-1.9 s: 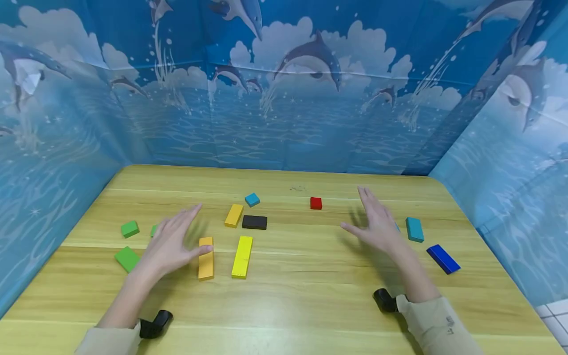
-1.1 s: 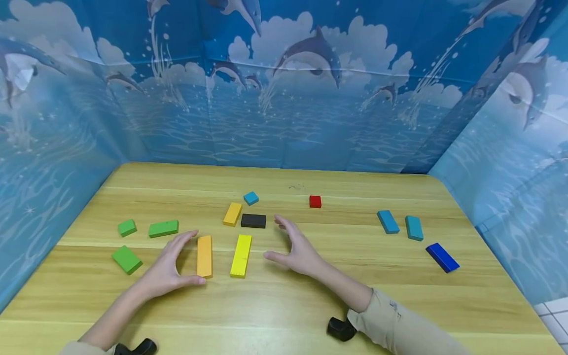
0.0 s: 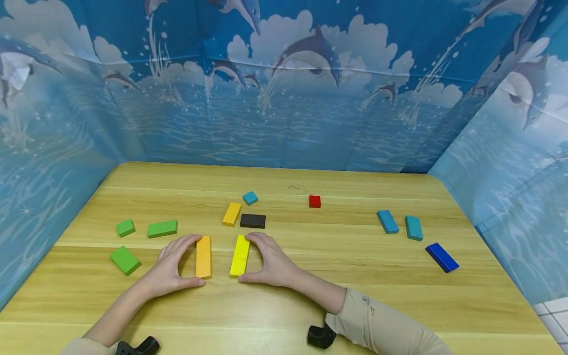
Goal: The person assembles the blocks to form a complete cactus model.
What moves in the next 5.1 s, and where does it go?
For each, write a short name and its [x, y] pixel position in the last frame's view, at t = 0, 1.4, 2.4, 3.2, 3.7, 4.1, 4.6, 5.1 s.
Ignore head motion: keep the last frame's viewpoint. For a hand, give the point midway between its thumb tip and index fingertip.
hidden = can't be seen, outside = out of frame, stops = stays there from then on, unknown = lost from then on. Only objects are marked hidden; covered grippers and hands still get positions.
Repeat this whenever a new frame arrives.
long yellow block: [240, 255] [310, 288] [311, 303] [312, 303] [312, 303] stops
long orange block: [203, 256] [204, 257] [206, 257] [274, 248] [297, 247] [303, 247] stops
left hand: [211, 258] [212, 258] [215, 258] [282, 248] [306, 247] [311, 248] [312, 248] [311, 244]
right hand: [251, 256] [318, 289] [320, 306] [320, 305] [321, 305] [321, 304] [321, 306] [322, 311]

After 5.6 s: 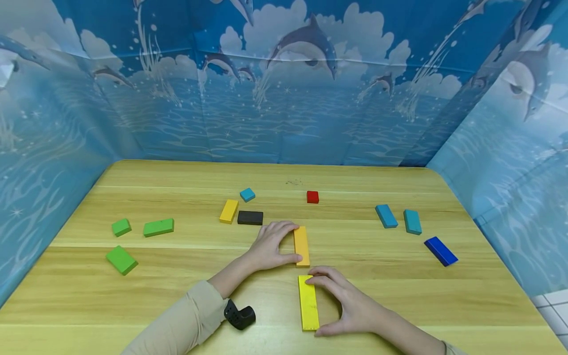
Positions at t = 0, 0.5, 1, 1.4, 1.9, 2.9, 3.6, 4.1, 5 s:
small red block: [312, 197] [312, 197] [312, 197] [312, 197] [312, 197] [312, 197] [312, 197] [312, 196] [304, 205]
left hand: [309, 242] [310, 245] [311, 249] [311, 249] [312, 250] [315, 274] unknown

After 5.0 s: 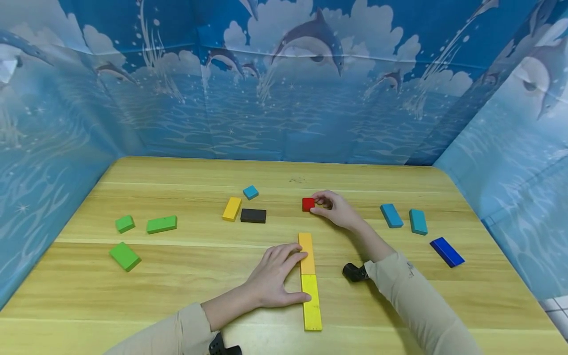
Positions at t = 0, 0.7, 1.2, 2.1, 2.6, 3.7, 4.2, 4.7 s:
small red block: [308, 204] [305, 222] stops
right hand: [320, 204] [316, 223] [317, 221] [316, 225] [319, 221] [459, 242] [461, 256] [460, 258]

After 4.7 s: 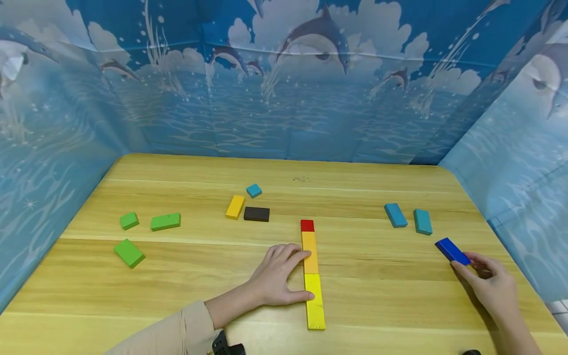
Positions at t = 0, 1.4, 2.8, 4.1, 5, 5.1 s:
dark blue block: [453, 252] [331, 244] stops
teal block: [423, 222] [423, 222] [423, 222] [423, 220] [347, 218] [344, 219]
right hand: [465, 259] [347, 244] [399, 217] [433, 219] [356, 217] [353, 218]

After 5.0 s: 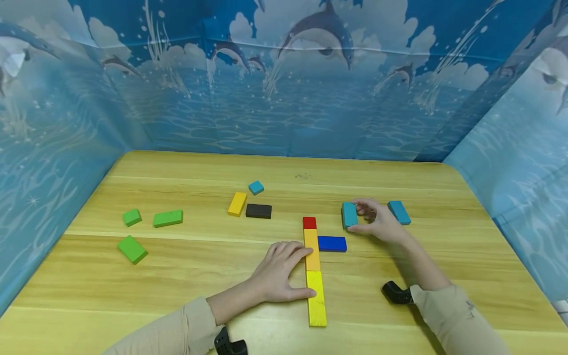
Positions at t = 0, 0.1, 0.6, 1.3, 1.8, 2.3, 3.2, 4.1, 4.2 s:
teal block: [350, 216] [346, 217] [342, 220] [341, 223] stops
teal block: [399, 212] [399, 212] [399, 212] [399, 212] [399, 212] [399, 212] [399, 212] [378, 205] [368, 203]
right hand: [359, 214] [356, 216] [350, 220] [352, 217] [351, 219] [351, 219] [411, 210] [388, 203] [378, 201]

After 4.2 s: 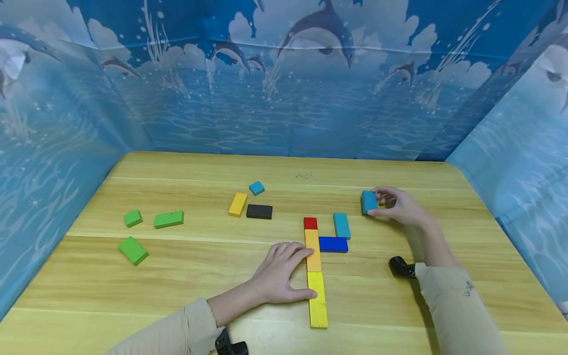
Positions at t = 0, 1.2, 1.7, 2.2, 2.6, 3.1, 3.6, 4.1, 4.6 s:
teal block: [369, 203] [337, 199] stops
right hand: [379, 201] [348, 194] [348, 196] [348, 198] [348, 198] [350, 206] [350, 213] stops

